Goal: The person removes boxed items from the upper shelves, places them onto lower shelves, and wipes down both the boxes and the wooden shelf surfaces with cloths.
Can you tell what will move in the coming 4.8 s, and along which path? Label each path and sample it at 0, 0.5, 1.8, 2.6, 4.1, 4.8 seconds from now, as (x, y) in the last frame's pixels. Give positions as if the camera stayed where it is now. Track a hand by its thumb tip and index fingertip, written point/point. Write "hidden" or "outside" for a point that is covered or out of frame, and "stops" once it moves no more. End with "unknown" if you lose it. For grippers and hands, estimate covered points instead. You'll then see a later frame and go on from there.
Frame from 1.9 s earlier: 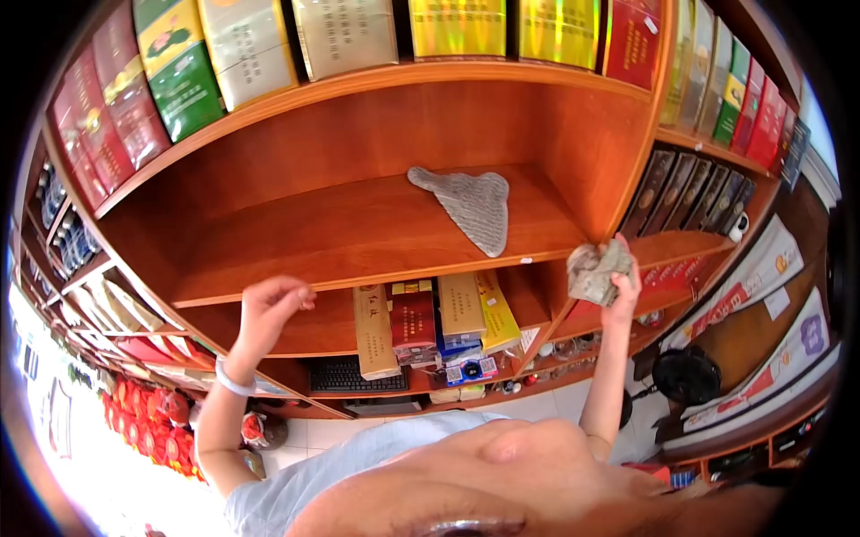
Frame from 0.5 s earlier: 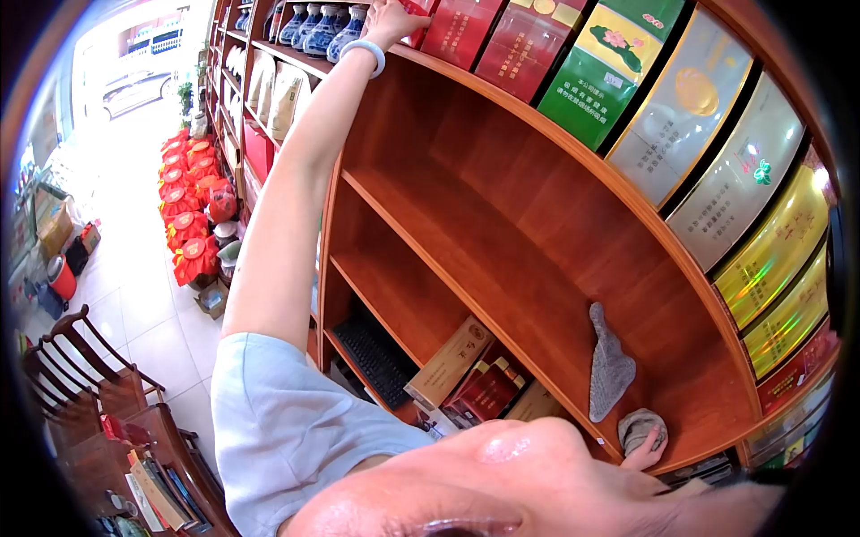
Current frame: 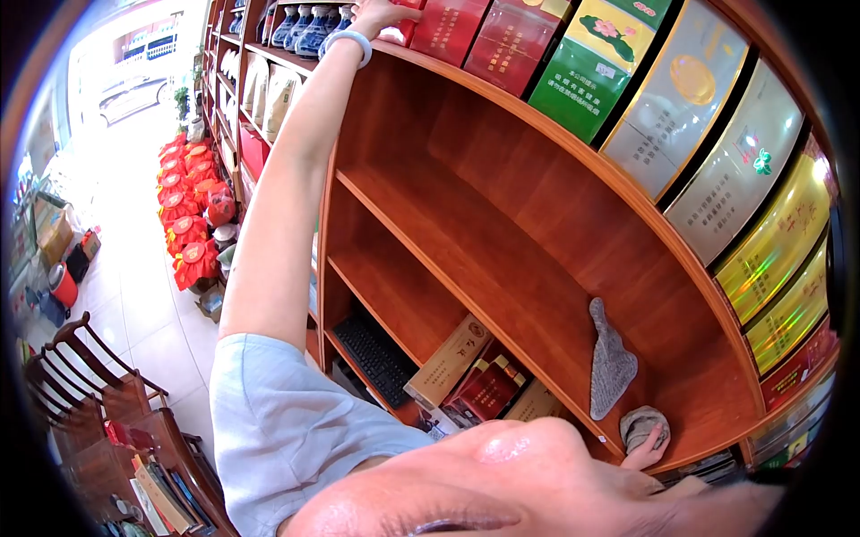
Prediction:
crumpled beige-grey rag: (642, 428) (642, 428) (643, 430) (643, 430) outside hidden
slim bright red carton: (402, 20) (403, 16) (407, 12) outside outside outside
left hand: (414, 16)/(390, 12) (421, 12)/(407, 6) (417, 14)/outside (410, 28)/outside (395, 37)/(382, 47) (376, 40)/(374, 41)
right hand: (663, 424)/(665, 424) (662, 427)/(664, 425) (662, 427)/(664, 426) (661, 427)/(664, 426) outside unknown

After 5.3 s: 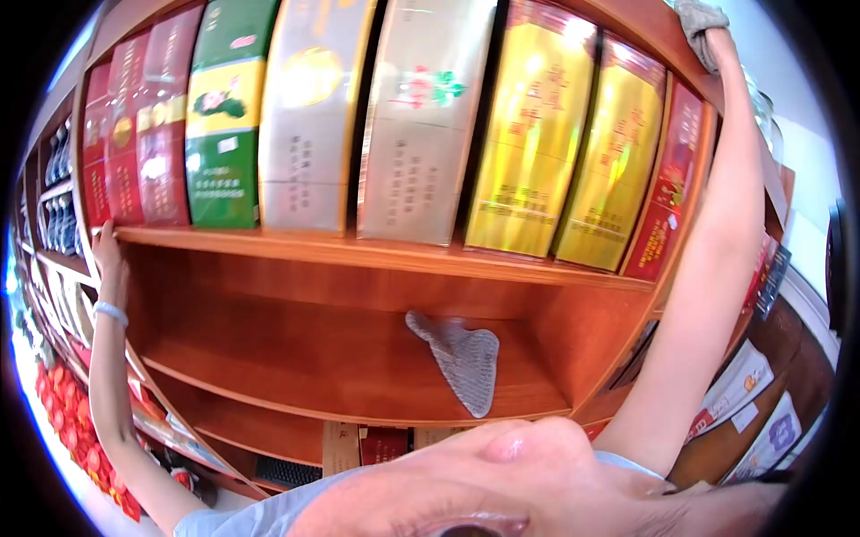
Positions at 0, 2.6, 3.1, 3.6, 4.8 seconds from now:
crumpled beige-grey rag: (699, 24) (715, 78) hidden hidden (504, 299)
slim bright red carton: (97, 148) (97, 148) (97, 148) (97, 148) (112, 180)
right hand: outside (705, 65)/(701, 58) unknown

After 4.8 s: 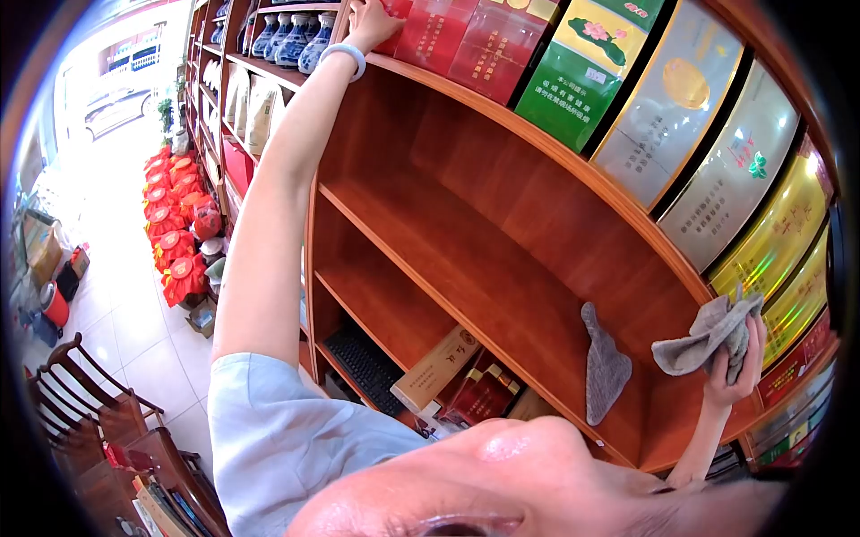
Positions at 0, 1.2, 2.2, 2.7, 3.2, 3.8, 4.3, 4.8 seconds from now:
crumpled beige-grey rag: (712, 338) (716, 322) (676, 185) (704, 213) (695, 287) (574, 379) (549, 331) (541, 334)
slim bright red carton: (394, 21) (441, 30) (479, 53) (472, 49) (464, 50) (465, 53) outside outside
red carton with round gold emblem: (434, 30) (498, 52) (510, 61) (503, 55) (512, 49) stops
maroon carton with gold band: (497, 44) (528, 47) (562, 77) (566, 81) stops
green carton with lotus picture: (586, 64) (580, 82) (634, 105) (640, 116) (645, 136) stops
silver carton with gold medallion: (671, 105) (671, 105) (715, 106) (708, 132) (702, 150) stops
silver carton with green leaf logo: (731, 166) (731, 166) (776, 155) (776, 158) (750, 200) stops
shiny gold carton: (773, 228) (773, 228) (799, 218) (805, 231) (778, 262) stops
shiny gold carton: (795, 298) (795, 298) (809, 271) (817, 288) (792, 316) stops
left hand: (400, 21)/outside (461, 15)/outside (527, 39)/(485, 4) (530, 34)/(490, 10) (488, 27)/(492, 34) (480, 23)/(485, 25) (465, 27)/(463, 23) (466, 25)/outside
right hand: (732, 340)/(749, 314) (735, 326)/(757, 298) (695, 154)/(695, 119) (729, 197)/(737, 165) (707, 277)/(728, 228) (586, 373)/(603, 345) (577, 319)/(578, 319) (560, 331)/(588, 324)

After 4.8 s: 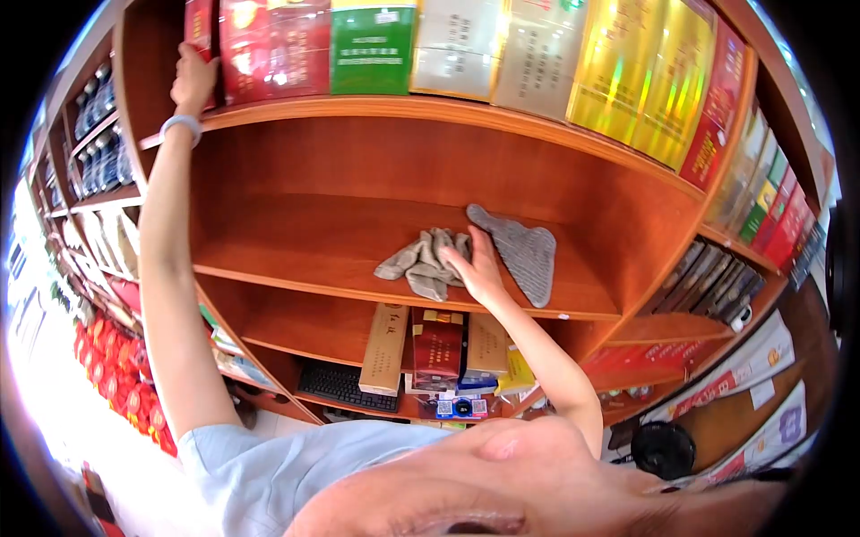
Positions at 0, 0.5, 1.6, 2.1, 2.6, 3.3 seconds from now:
slim bright red carton: (200, 34) (184, 69) (197, 56) (193, 88) (180, 79) (180, 79)
red carton with round gold emblem: (247, 44) (247, 44) (247, 44) (247, 44) (243, 64) (248, 65)
left hand: (217, 55)/(189, 49) (204, 64)/(176, 54) (209, 63)/(182, 44) (203, 65)/(181, 42) (236, 44)/(219, 28) (260, 59)/(211, 19)
right hand: (442, 249)/(471, 225) (472, 251)/(477, 225) (442, 127)/(445, 99) (436, 123)/(441, 100) unknown

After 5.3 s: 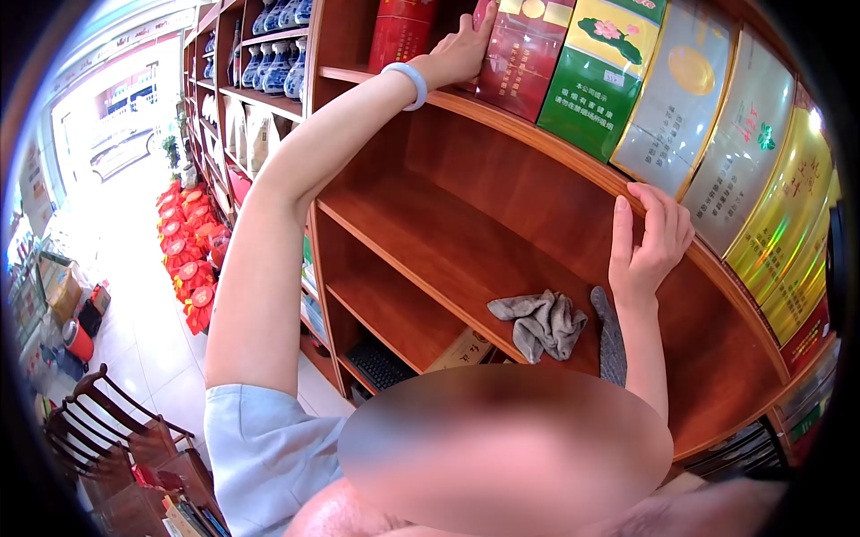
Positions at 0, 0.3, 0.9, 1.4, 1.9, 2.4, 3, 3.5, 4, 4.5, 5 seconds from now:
crumpled beige-grey rag: (542, 324) (542, 324) (542, 324) (542, 324) (542, 324) (542, 324) (542, 324) (542, 324) (542, 324) (542, 324) (523, 326)
red carton with round gold emblem: (477, 34) (484, 32) (477, 46) hidden hidden hidden hidden (530, 77) stops
maroon carton with gold band: (521, 51) (521, 51) (521, 51) (521, 51) (521, 51) (521, 51) (527, 54) (470, 41) (492, 39) (410, 93) (429, 264)
left hand: (476, 57)/(483, 5) (478, 62)/(497, 24) (499, 33)/(477, 3) (514, 32)/(513, 22) (532, 43)/(535, 46) (521, 35)/(524, 41) (515, 15)/(524, 32) (477, 19)/outside (494, 23)/outside (441, 34)/outside (426, 244)/(438, 251)

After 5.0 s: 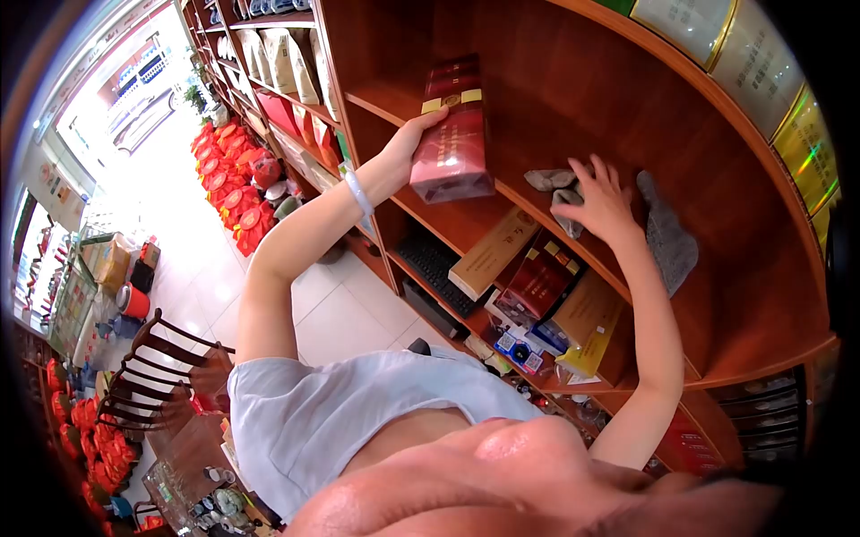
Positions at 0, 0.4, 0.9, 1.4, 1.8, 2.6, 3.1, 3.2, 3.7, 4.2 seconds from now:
crumpled beige-grey rag: (562, 199) (526, 161) (593, 201) (593, 201) (593, 201) (572, 178) (691, 295) (681, 293) (697, 320) (697, 320)
grey ribbed cloth: (669, 239) (669, 239) (669, 239) (480, 164) (463, 158) (595, 239) (703, 331) (693, 328) (609, 210) (569, 188)
maroon carton with gold band: (453, 128) (493, 110) (493, 123) (493, 102) (466, 135) (472, 137) (491, 131) (495, 135) (487, 139) (487, 139)
green carton with lotus picture: (615, 5) (615, 5) (615, 5) (615, 5) (615, 5) (615, 5) (615, 5) (615, 5) (615, 5) outside
left hand: (450, 109)/(464, 118) (496, 112)/(507, 120) (486, 111)/(495, 121) (474, 122)/(499, 124) (460, 159)/(465, 141) (466, 129)/(468, 128) (502, 116)/(499, 127) (505, 118)/(498, 128) (526, 88)/(527, 74) outside
right hand: (568, 196)/(576, 164) (528, 203)/(525, 180) (625, 186)/(640, 171) (480, 185)/(495, 155) (462, 102)/(466, 81) (602, 223)/(624, 188) (722, 313)/(748, 303) (709, 314)/(735, 302) (585, 183)/(598, 165) (555, 174)/(569, 156)

